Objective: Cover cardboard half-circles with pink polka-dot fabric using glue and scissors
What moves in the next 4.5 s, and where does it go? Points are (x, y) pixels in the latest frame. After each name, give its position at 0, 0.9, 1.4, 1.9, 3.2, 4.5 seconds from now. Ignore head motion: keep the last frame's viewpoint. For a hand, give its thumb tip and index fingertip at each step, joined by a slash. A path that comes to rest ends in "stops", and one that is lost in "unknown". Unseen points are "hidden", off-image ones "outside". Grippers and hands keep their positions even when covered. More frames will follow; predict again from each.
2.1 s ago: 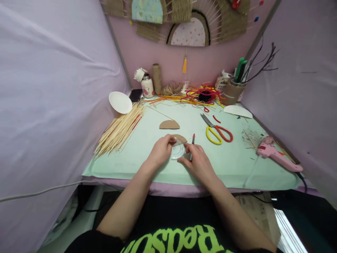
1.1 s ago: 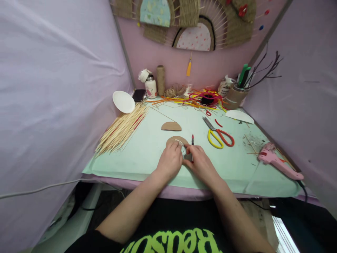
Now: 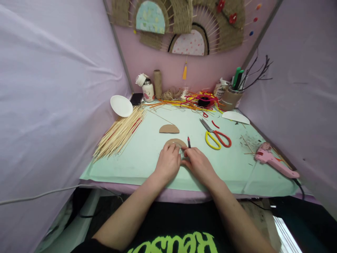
left hand: (179, 153)/(181, 147) (169, 152)/(174, 136) (168, 150)/(176, 141) (178, 154)/(180, 151) (172, 151)/(181, 149) (179, 153)/(182, 150)

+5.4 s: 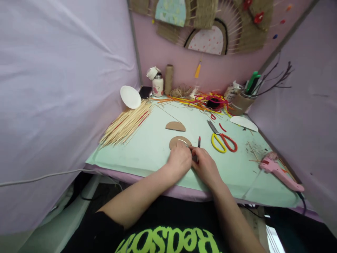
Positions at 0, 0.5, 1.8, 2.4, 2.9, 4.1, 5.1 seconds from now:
red and black pen: (199, 144) (198, 145) (194, 127) (192, 129) (191, 129) (200, 138) (198, 145)
right hand: (191, 158)/(193, 158) (190, 159)/(189, 156) (189, 124)/(185, 131) (187, 126)/(185, 133) (186, 127)/(184, 133) (195, 134)/(193, 144) (193, 146)/(191, 146)

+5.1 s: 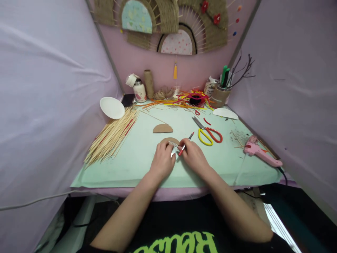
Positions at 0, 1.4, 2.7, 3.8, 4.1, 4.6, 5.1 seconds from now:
clear plastic protractor: (175, 149) (182, 126) hidden (182, 125) stops
red and black pen: (186, 144) (189, 122) (181, 128) (189, 120) (189, 119) (198, 113) hidden
left hand: (173, 153)/(176, 147) (167, 150)/(163, 136) (168, 146)/(158, 131) (160, 144)/(160, 136) (158, 144)/(159, 136) stops
right hand: (181, 146)/(179, 146) (182, 122)/(186, 121) (172, 132)/(177, 129) (185, 119)/(184, 119) (185, 121)/(183, 120) (190, 122)/(189, 112) (191, 123)/(188, 110)

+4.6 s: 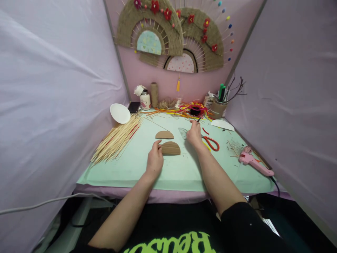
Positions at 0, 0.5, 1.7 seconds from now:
left hand: (160, 148)/(161, 141) (160, 150)/(161, 141) (167, 149)/(168, 158)
right hand: (191, 130)/(190, 121) (191, 132)/(189, 120) (179, 128)/(181, 134)

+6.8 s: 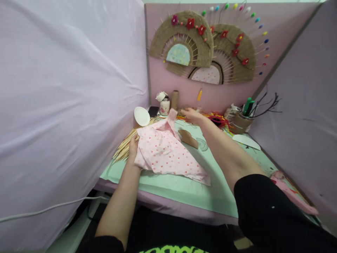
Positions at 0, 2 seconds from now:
pink polka-dot fabric: (166, 150) (175, 151)
left hand: (140, 132)/(148, 130) (156, 138)/(162, 135)
right hand: (179, 110)/(181, 113) (184, 142)/(185, 140)

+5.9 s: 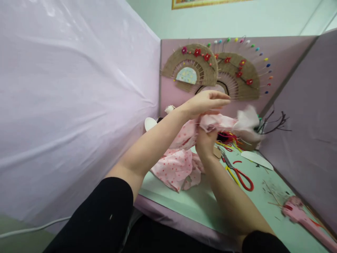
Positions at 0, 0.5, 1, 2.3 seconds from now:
pink polka-dot fabric: (178, 166) (182, 168) (181, 167) (197, 130)
pale pink patterned fabric scrap: (226, 124) (177, 103) (57, 51) (57, 51)
left hand: (224, 94)/(226, 92) (175, 142)/(174, 143) (171, 142)/(170, 143) (179, 96)/(181, 98)

